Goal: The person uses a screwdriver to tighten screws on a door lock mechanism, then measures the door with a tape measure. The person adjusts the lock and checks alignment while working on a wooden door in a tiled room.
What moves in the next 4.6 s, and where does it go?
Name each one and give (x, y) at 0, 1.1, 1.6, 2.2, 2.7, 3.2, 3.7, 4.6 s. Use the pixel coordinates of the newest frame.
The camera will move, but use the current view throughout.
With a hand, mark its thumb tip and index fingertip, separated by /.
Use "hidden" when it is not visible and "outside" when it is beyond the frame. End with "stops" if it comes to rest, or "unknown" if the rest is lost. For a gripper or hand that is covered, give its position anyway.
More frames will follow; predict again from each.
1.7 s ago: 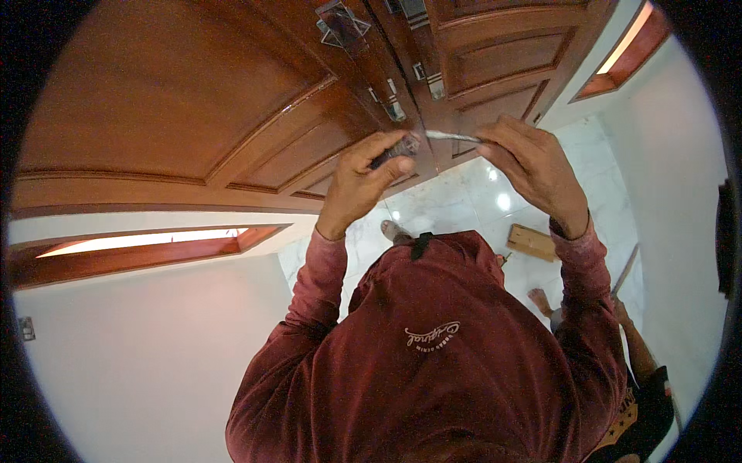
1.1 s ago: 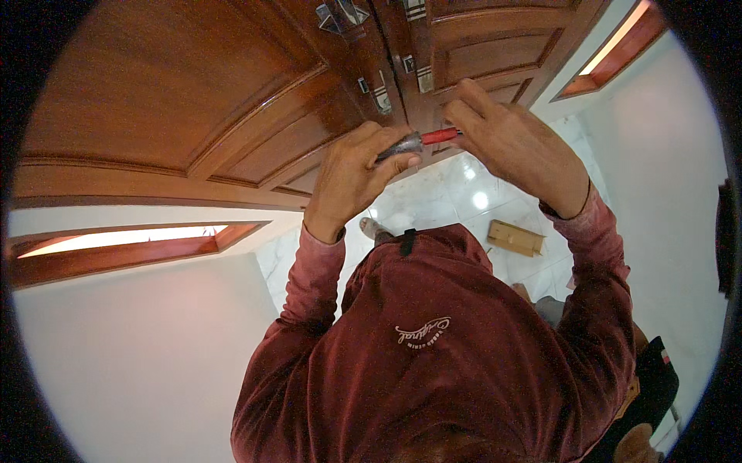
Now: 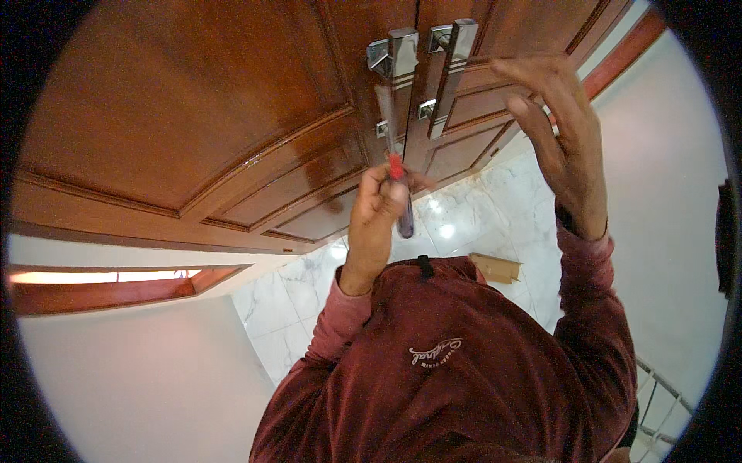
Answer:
screwdriver with clear handle and red collar: (397, 169) (420, 98) (419, 101) (419, 107) (418, 110) (424, 107) stops
left hand: (405, 189)/(411, 172) (397, 94)/(399, 90) (405, 89)/(406, 85) (404, 87)/(403, 82) (394, 68)/(425, 80) (403, 66)/(429, 84) (402, 70)/(432, 75) (402, 75)/(434, 90)
right hand: (508, 104)/(503, 71) (433, 135)/(447, 120) (432, 134)/(445, 130) (422, 147)/(442, 135) (423, 156)/(443, 144) (440, 130)/(443, 133) (433, 165)/(441, 111) (434, 131)/(447, 120)

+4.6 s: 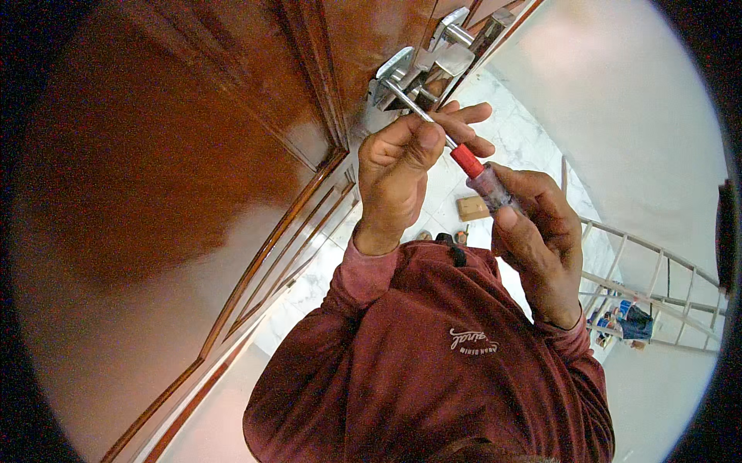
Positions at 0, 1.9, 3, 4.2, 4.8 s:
screwdriver with clear handle and red collar: (472, 167) (483, 178) (504, 167) (506, 164) (493, 166)
left hand: (432, 131)/(468, 133) (431, 125)/(484, 139) (455, 115)/(499, 133) (480, 133)/(516, 129) (444, 127)/(502, 134)
right hand: (504, 211)/(494, 171) (516, 231)/(503, 197) (520, 224)/(524, 173) (517, 203)/(532, 170) (512, 219)/(534, 181)

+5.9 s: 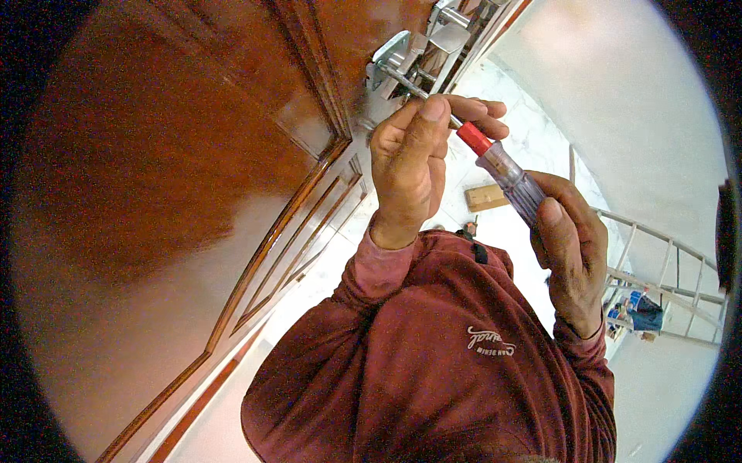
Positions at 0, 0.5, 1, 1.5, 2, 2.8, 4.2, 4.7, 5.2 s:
screwdriver with clear handle and red collar: (482, 147) (485, 145) (484, 140) (480, 149) (469, 141) (465, 156) (469, 155) (469, 153) (461, 157)
left hand: (425, 101)/(477, 108) (431, 97)/(479, 109) (423, 94)/(476, 100) (420, 95)/(472, 101) (412, 93)/(463, 96) (427, 118)/(455, 133) (437, 114)/(458, 131) (427, 113)/(456, 131) (423, 116)/(453, 132)
right hand: (548, 196)/(521, 184) (540, 184)/(506, 174) (542, 188)/(519, 160) (533, 203)/(506, 174) (522, 198)/(497, 198) (500, 200)/(484, 198) (519, 179)/(476, 199) (516, 166)/(463, 181) (481, 197)/(471, 167)

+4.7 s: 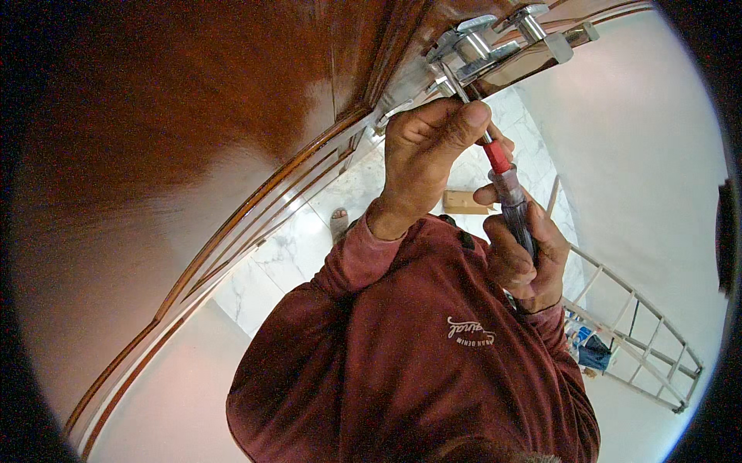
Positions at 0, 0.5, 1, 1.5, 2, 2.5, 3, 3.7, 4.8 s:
screwdriver with clear handle and red collar: (501, 166) (491, 166) (491, 168) (494, 164) (496, 158) (474, 163) (479, 163) (478, 167) (472, 166)
left hand: (475, 109)/(492, 138) (469, 110)/(490, 137) (459, 103)/(492, 132) (469, 114)/(501, 131) (465, 115)/(504, 132) (459, 117)/(493, 132) (466, 113)/(497, 131) (454, 112)/(483, 126) (442, 104)/(470, 126)
right hand: (543, 194)/(482, 191) (498, 214)/(491, 178) (531, 192)/(482, 187) (523, 198)/(498, 175) (498, 210)/(521, 175) (477, 207)/(497, 175) (473, 204)/(492, 183) (511, 216)/(483, 196) (481, 218)/(475, 202)

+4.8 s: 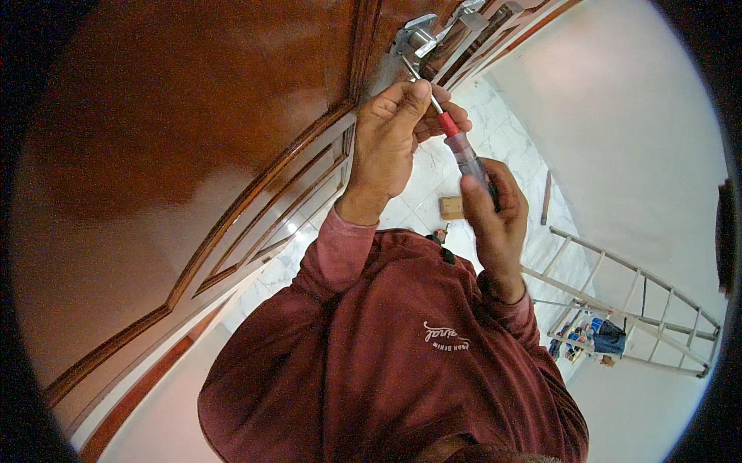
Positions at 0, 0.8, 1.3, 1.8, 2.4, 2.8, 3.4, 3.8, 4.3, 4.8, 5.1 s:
screwdriver with clear handle and red collar: (452, 132) (448, 135) (446, 138) (443, 136) (440, 131) (463, 140) (510, 170) (504, 119) (504, 108) (498, 111) (503, 105)
left hand: (418, 82)/(445, 100) (418, 86)/(435, 97) (418, 82)/(435, 96) (413, 83)/(418, 88) (390, 74)/(398, 84) (395, 56)/(401, 67) (391, 53)/(392, 58) (400, 55)/(406, 61) (430, 83)/(449, 89) (458, 62)/(482, 73) (465, 59)/(491, 77)
right hand: (468, 177)/(461, 167) (484, 178)/(460, 160) (476, 174)/(450, 168) (474, 178)/(451, 162) (458, 177)/(459, 154) (474, 184)/(481, 155) (525, 208)/(518, 180) (534, 163)/(530, 138) (535, 152)/(533, 133) (536, 141)/(516, 126) (523, 156)/(529, 111)

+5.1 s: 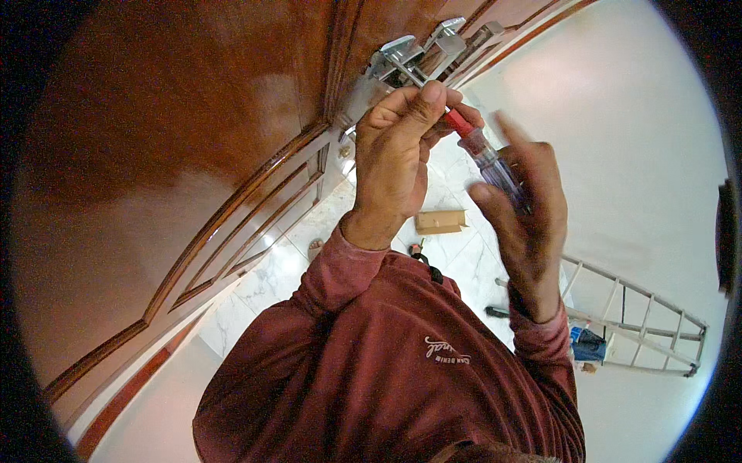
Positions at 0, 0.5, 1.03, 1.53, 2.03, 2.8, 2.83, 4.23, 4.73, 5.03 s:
screwdriver with clear handle and red collar: (467, 132) (456, 137) (454, 141) (466, 142) (472, 137) (457, 141) (459, 142) (483, 135) (479, 138) (482, 141)
left hand: (431, 87)/(458, 103) (429, 97)/(457, 102) (425, 97)/(444, 108) (438, 100)/(446, 111) (441, 94)/(447, 105) (431, 85)/(464, 104) (431, 85)/(463, 105) (452, 79)/(479, 92) (445, 89)/(469, 97) (440, 87)/(465, 100)
right hand: (484, 181)/(493, 137) (488, 196)/(492, 160) (482, 202)/(482, 174) (503, 191)/(487, 179) (523, 170)/(484, 171) (469, 214)/(494, 161) (466, 217)/(492, 162) (490, 195)/(517, 163) (494, 208)/(518, 163) (494, 205)/(519, 166)

